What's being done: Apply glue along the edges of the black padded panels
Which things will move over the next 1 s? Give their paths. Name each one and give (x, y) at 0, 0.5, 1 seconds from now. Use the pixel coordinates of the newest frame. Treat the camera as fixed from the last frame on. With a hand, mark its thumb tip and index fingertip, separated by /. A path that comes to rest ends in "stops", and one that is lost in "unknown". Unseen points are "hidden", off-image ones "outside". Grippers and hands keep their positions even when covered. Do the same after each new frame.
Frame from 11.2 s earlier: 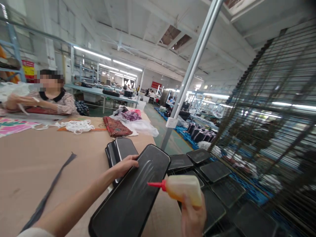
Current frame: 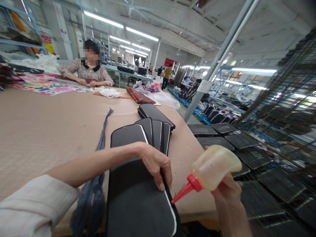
right hand: (221, 169)/(212, 153) (214, 169)/(207, 156) (218, 169)/(210, 152)

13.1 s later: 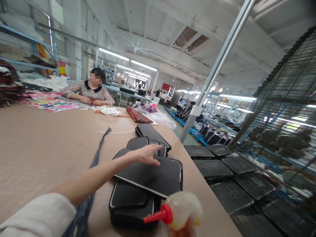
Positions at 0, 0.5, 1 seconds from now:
black padded panel: (148, 173) (147, 170) (138, 179)
left hand: (159, 165)/(164, 148) (161, 162)/(166, 158) (157, 166)/(166, 166)

